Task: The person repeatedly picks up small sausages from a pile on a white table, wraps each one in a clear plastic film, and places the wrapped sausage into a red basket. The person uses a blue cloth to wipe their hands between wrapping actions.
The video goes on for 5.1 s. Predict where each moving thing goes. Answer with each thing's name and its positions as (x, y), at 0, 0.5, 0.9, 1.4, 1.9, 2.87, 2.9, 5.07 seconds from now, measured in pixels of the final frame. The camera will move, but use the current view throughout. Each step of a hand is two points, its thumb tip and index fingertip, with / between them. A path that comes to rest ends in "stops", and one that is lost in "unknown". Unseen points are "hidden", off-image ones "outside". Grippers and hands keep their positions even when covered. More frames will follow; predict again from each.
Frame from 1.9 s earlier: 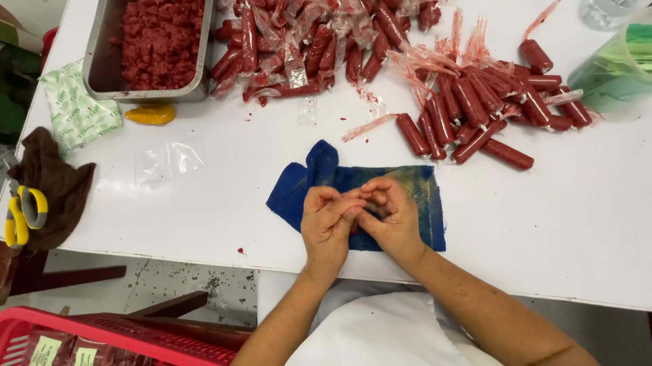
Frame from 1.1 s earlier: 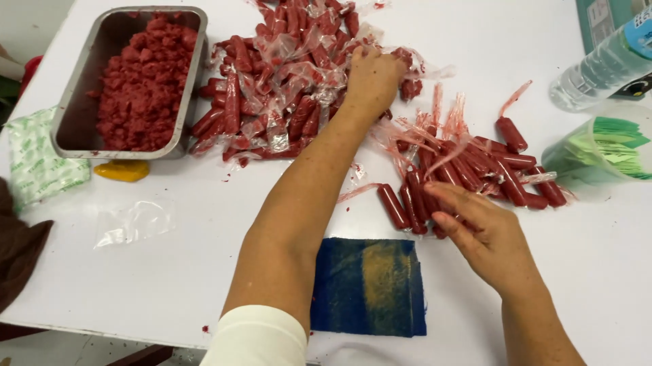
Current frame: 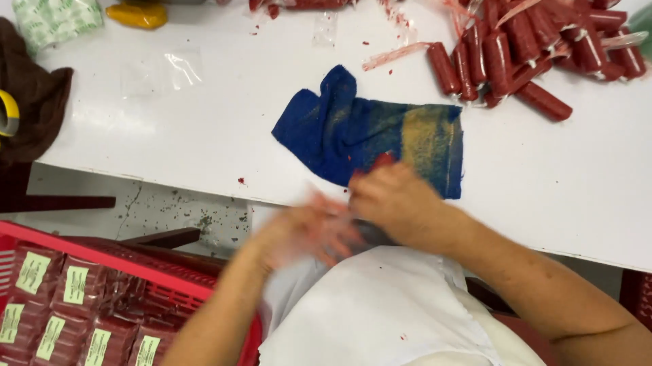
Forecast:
red sausage in clear film: (379, 168) (368, 229) (387, 174) (398, 159) (412, 164) hidden hidden hidden
red sausage in clear film: hidden hidden hidden hidden hidden (390, 93) (383, 103) (165, 151)
left hand: (323, 227)/(346, 217) (385, 210)/(385, 201) (372, 164)/(374, 162) (402, 184)/(390, 159) (404, 42)/(412, 46) (367, 96)/(359, 85) (362, 106)/(355, 94) (180, 154)/(201, 132)
right hand: (364, 206)/(359, 207) (395, 209)/(386, 202) (392, 178)/(393, 177) (389, 153)/(384, 143) (413, 122)/(397, 136) (470, 70)/(429, 46) (468, 69)/(419, 59) outside

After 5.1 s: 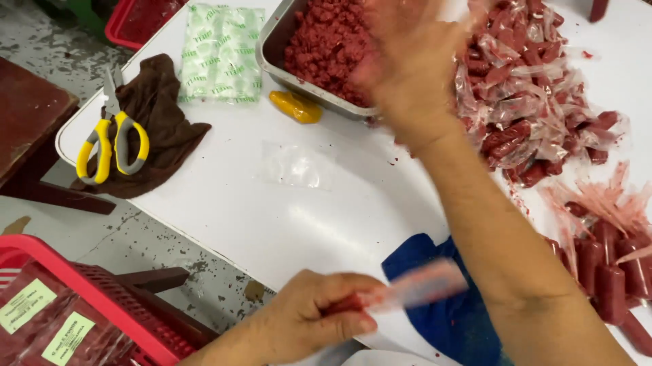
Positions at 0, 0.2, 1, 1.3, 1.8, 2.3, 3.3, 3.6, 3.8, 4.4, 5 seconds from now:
red sausage in clear film: (341, 303) (358, 270) (412, 341) (444, 330) outside (498, 362) (534, 348) outside outside outside outside
red sausage in clear film: hidden hidden hidden hidden hidden hidden hidden hidden hidden (541, 171) (540, 277)
left hand: (372, 325)/(385, 296) (394, 272)/(393, 260) outside outside outside outside (553, 299)/(555, 301) (550, 311)/(575, 276) (539, 306)/(548, 291) (524, 310)/(534, 299) (547, 288)/(564, 271)
right hand: (327, 102)/(327, 27) (418, 134)/(404, 84) outside outside outside outside (557, 344)/(549, 338) outside (641, 165)/(625, 158) (576, 182)/(546, 173) (539, 343)/(535, 345)

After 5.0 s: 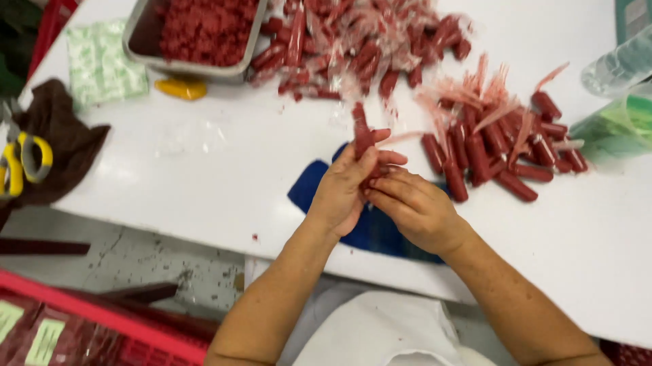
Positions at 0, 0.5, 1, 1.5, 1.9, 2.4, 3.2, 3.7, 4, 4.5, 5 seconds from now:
red sausage in clear film: (364, 142) (379, 227) (355, 231) (307, 239) (256, 215) (259, 163) (370, 304) (379, 229) (381, 222) (376, 212) (428, 207)
left hand: (368, 148)/(389, 135) (386, 245)/(398, 240) (366, 243)/(359, 256) (308, 245)/(317, 237) (241, 174)/(256, 168) (222, 126)/(242, 136) (363, 272)/(367, 271) (363, 213)/(363, 223) (389, 231)/(369, 220) (390, 196)/(391, 200) (304, 39)/(294, 31)
right hand: (380, 194)/(370, 194) (489, 180)/(459, 197) (394, 229)/(374, 227) (335, 189)/(340, 197) (246, 66)/(258, 69) (260, 142)/(257, 154) (403, 275)/(401, 279) (388, 216)/(386, 228) (386, 222)/(374, 221) (370, 202)/(371, 195) (495, 139)/(508, 110)

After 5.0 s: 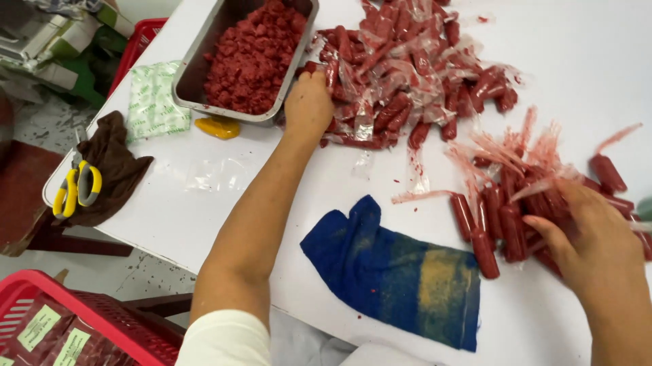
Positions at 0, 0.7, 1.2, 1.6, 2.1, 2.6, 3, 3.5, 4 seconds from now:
red sausage in clear film: (449, 274) (542, 281) stops
red sausage in clear film: (331, 76) (362, 283) (334, 290) (317, 285) (277, 237) (206, 194) (264, 273) (355, 331) (377, 280)
left hand: (335, 90)/(327, 82) (312, 282)/(326, 256) (351, 296)/(352, 297) (336, 291)/(332, 255) (289, 247)/(291, 197) (222, 186)/(230, 187) (275, 275)/(284, 276) (340, 351)/(338, 351) (356, 275)/(360, 273)
right hand: (528, 217)/(546, 186) (403, 222)/(378, 206) (376, 296)/(333, 269) (337, 269)/(332, 277) (301, 223)/(294, 229) (227, 145)/(201, 149) (323, 249)/(326, 252) (377, 361)/outside (370, 282)/(369, 281)

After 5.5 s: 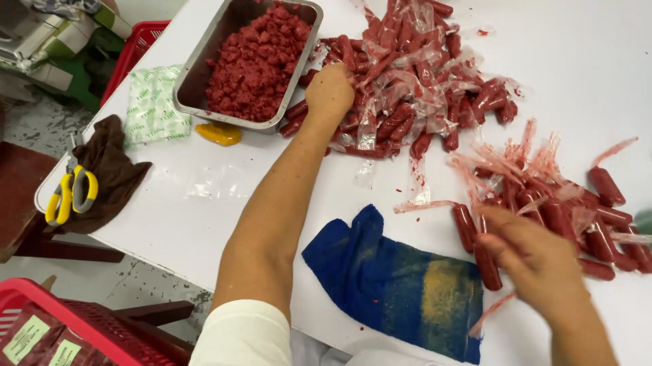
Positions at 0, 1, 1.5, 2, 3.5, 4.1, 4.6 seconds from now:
red sausage in clear film: (344, 67) (335, 290) (291, 289) (229, 254) (362, 298) (411, 316) (437, 285)
left hand: (347, 82)/(348, 88) (350, 292)/(344, 304) (311, 300)/(319, 283) (249, 238)/(264, 237) (397, 315)/(401, 318) (404, 344)/(390, 310) (423, 281)/(423, 276)
right hand: (486, 238)/(483, 207) (375, 286)/(352, 267) (333, 250)/(340, 254) (283, 88)/(280, 80) (402, 303)/(406, 300) (406, 318)/(396, 326) (411, 277)/(428, 259)

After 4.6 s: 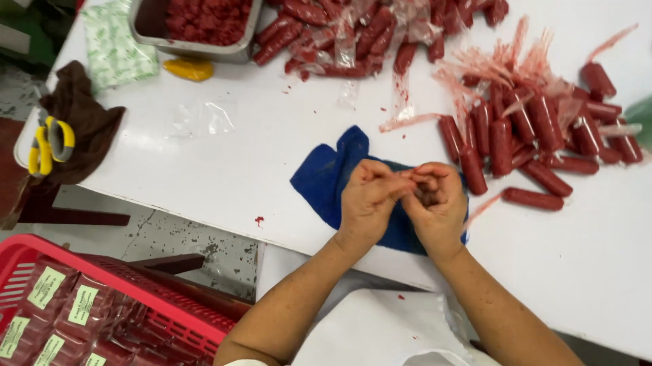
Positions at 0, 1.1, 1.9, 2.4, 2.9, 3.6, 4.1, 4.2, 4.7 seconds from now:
red sausage in clear film: hidden (311, 199) (299, 223) (275, 201) (192, 183) (331, 215) (370, 295) (342, 302) (362, 225)
left hand: (408, 188)/(408, 184) (328, 185)/(339, 175) (325, 238)/(320, 191) (291, 218)/(291, 153) (205, 175)/(221, 165) (209, 252)/(227, 221) (335, 296)/(338, 292) (341, 276)/(342, 275) (352, 220)/(344, 241)
right hand: (398, 191)/(414, 171) (345, 155)/(329, 125) (314, 199)/(321, 215) (307, 180)/(300, 189) outside (323, 211)/(325, 209) (373, 317)/(367, 323) (369, 287)/(366, 287) (371, 230)/(359, 227)

